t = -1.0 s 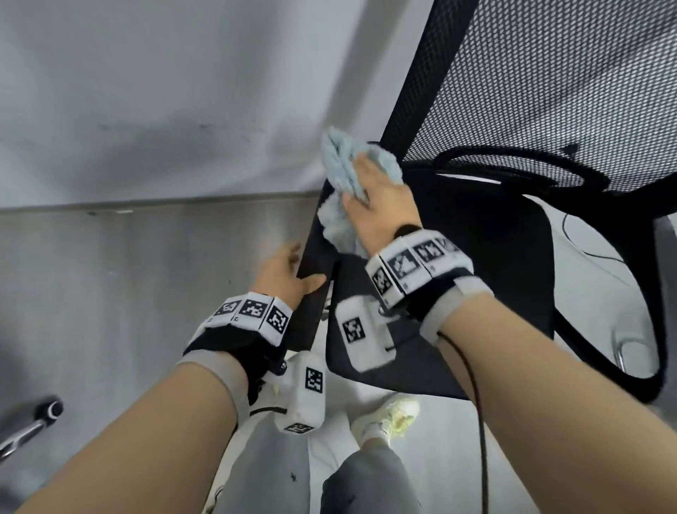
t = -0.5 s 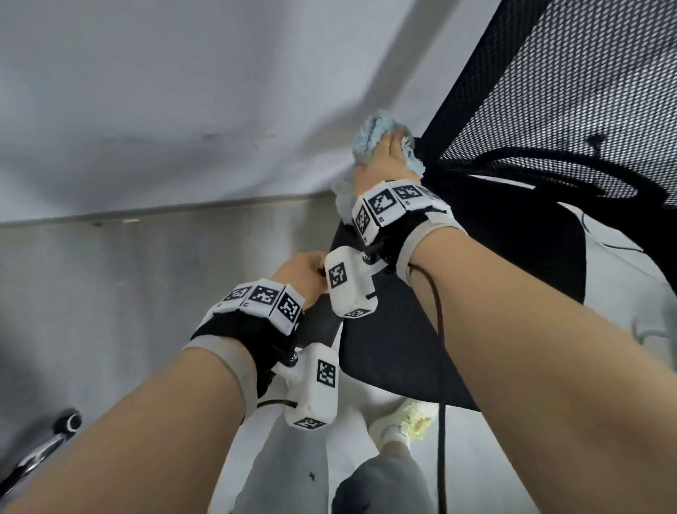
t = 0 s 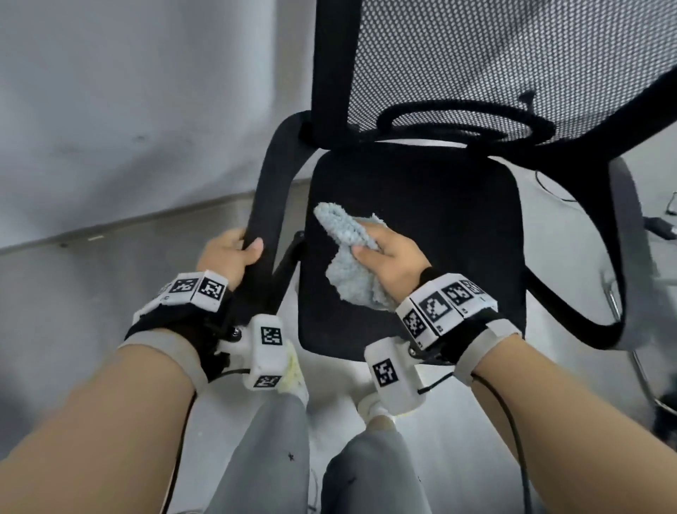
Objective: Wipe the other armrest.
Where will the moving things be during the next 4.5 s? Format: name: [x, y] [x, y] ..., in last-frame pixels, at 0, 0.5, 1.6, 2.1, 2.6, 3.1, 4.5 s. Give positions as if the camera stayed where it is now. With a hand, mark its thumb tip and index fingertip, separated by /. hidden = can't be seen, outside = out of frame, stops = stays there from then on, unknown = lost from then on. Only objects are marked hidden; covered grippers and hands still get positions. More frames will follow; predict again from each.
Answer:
fluffy gray-blue cloth: [350, 258] [508, 314] [595, 373] [577, 281] [601, 339] [584, 370] [581, 367]
left hand: [263, 239]/[261, 234] [413, 248]/[391, 214] [574, 337]/[553, 368] [538, 394]/[538, 414] [565, 348]/[578, 351] [578, 338]/[578, 330] [567, 309]/[575, 341]
right hand: [349, 246]/[340, 229] [520, 307]/[501, 282] [598, 379]/[605, 343] [594, 287]/[589, 246] [593, 361]/[595, 317] [550, 413]/[570, 369] [541, 379]/[607, 363]

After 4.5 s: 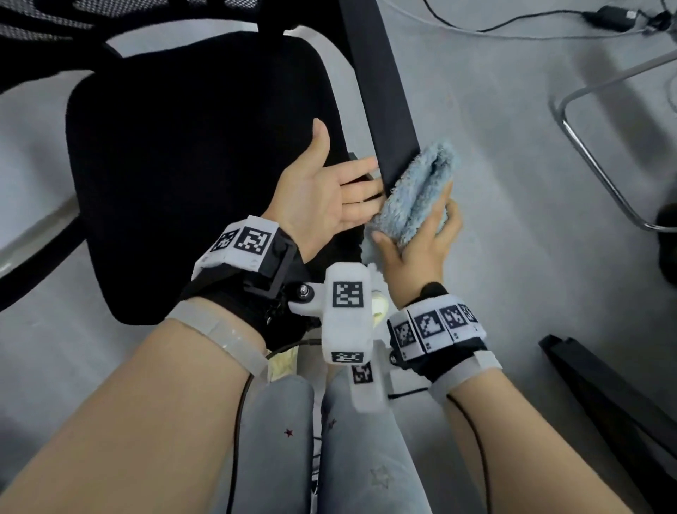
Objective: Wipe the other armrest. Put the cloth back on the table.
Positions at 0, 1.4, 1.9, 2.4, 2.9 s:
fluffy gray-blue cloth: [413, 198] [517, 489] outside outside outside
left hand: [316, 122]/[384, 168] [564, 463]/[508, 370] outside outside outside
right hand: [373, 231]/[442, 181] outside/[482, 416] outside outside outside

